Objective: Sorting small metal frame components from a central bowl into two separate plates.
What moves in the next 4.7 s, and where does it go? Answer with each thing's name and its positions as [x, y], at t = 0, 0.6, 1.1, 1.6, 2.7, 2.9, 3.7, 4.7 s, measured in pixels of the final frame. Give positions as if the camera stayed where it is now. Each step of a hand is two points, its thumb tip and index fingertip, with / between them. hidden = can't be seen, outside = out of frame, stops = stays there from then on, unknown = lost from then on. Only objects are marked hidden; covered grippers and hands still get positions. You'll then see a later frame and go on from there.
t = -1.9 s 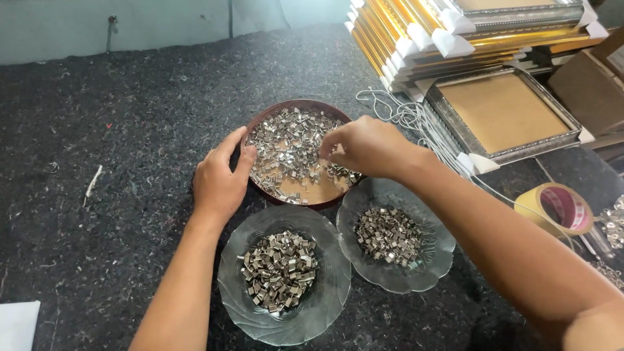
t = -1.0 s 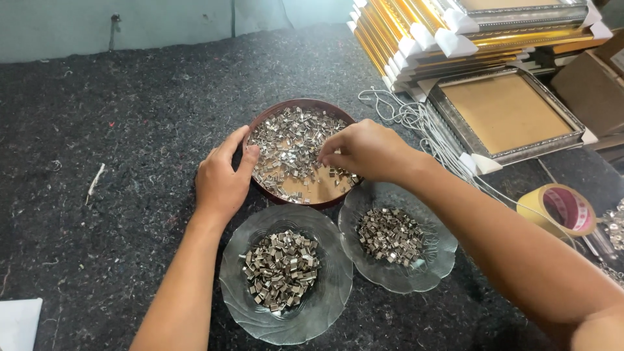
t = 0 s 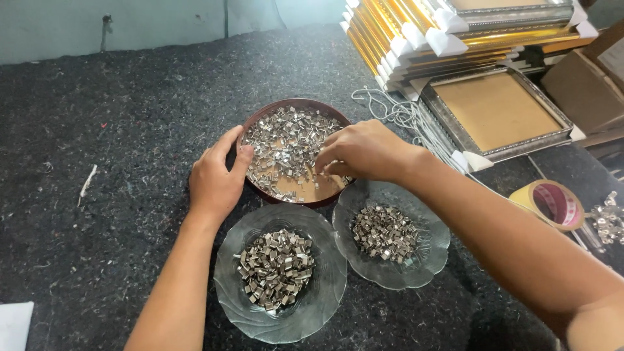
small silver metal clip: [321, 172] [361, 154] hidden hidden hidden hidden hidden hidden
small silver metal clip: hidden hidden hidden hidden hidden hidden [306, 177] [274, 251]
right hand: [323, 173]/[319, 173] [370, 159]/[365, 151] [279, 259]/[263, 246] [317, 155]/[310, 147] [302, 198]/[289, 188] [284, 247]/[273, 227] [309, 178]/[309, 177] [278, 264]/[273, 251]

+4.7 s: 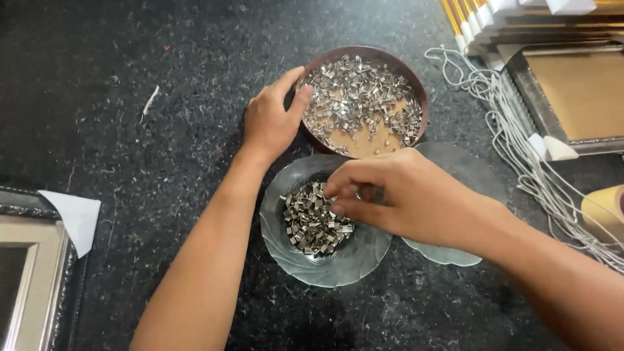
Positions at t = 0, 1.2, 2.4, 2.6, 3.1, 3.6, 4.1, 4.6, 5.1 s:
small silver metal clip: hidden hidden hidden [335, 88] [330, 201] hidden hidden hidden hidden
left hand: [309, 88]/[302, 70] [301, 75]/[304, 70] [297, 75]/[302, 70] [297, 79]/[302, 70] [298, 81]/[300, 70] [300, 77]/[302, 69] stops
right hand: [333, 213]/[329, 200] [406, 108]/[377, 117] [331, 98]/[332, 98] [341, 88]/[339, 84] [331, 214]/[326, 195] [375, 99]/[373, 92] [345, 146]/[338, 143] [340, 145]/[342, 142] [353, 119]/[349, 122]

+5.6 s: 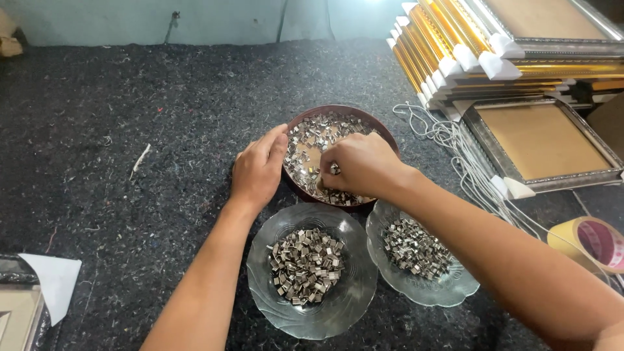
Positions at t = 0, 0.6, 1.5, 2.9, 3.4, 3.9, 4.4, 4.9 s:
small silver metal clip: hidden [318, 180] [308, 225] hidden hidden hidden hidden hidden
right hand: [322, 180]/[331, 178] [322, 174]/[323, 177] [314, 224]/[312, 227] [327, 147]/[321, 145] [312, 145]/[308, 141] [324, 169]/[322, 160] [352, 196]/[337, 196] [403, 133]/[397, 132]

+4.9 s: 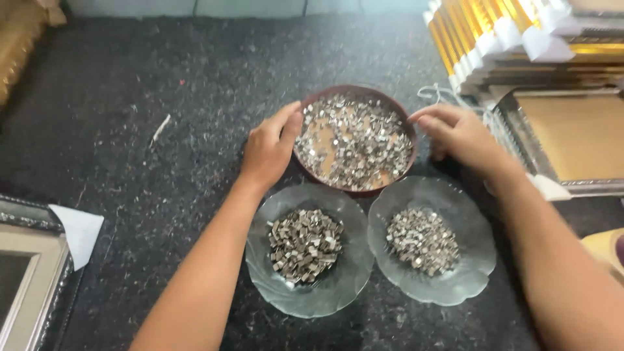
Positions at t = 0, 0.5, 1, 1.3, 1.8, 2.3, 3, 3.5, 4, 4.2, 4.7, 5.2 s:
small silver metal clip: hidden hidden hidden [367, 131] [433, 182] hidden hidden hidden hidden hidden hidden hidden
small silver metal clip: hidden hidden hidden hidden hidden hidden hidden hidden hidden [343, 155] [366, 139] hidden
left hand: [299, 113]/[301, 105] [325, 133]/[323, 129] [330, 150]/[329, 149] [359, 131]/[359, 131] [426, 187]/[431, 185] [346, 169]/[351, 167] [331, 163]/[334, 162] [336, 164]/[338, 161] [337, 166]/[335, 163] [337, 158]/[337, 156] [356, 138]/[361, 139] [357, 144]/[366, 149]

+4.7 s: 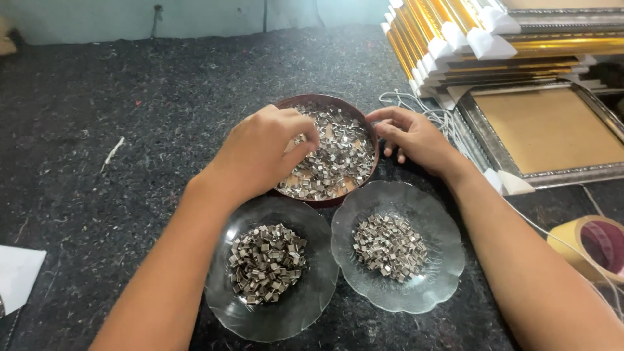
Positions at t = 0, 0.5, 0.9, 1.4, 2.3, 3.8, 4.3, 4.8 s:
left hand: [306, 146]/[312, 147] [307, 153]/[318, 157] [296, 176]/[300, 176] [291, 163]/[293, 161] [294, 157]/[291, 159] [365, 180]/[372, 168] [285, 182]/[290, 183] [290, 180]/[293, 177]

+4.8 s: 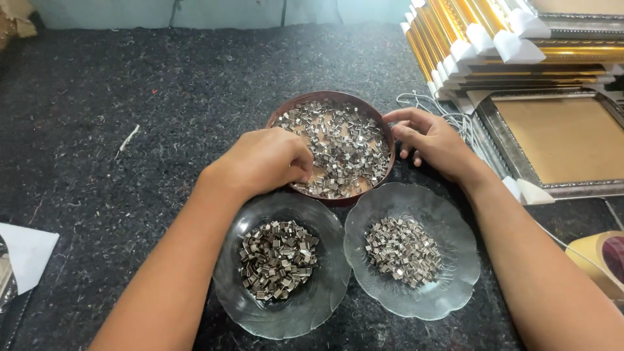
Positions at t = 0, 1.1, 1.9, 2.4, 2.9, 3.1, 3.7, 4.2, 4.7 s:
small silver metal clip: hidden hidden hidden hidden hidden hidden [309, 162] [416, 204] hidden
left hand: [304, 178]/[307, 175] [371, 181]/[382, 168] [304, 176]/[307, 176] [295, 167]/[308, 163] [300, 176]/[301, 172] [302, 179]/[301, 175] [299, 165]/[301, 164] [412, 199]/[413, 203] [429, 224]/[430, 193]

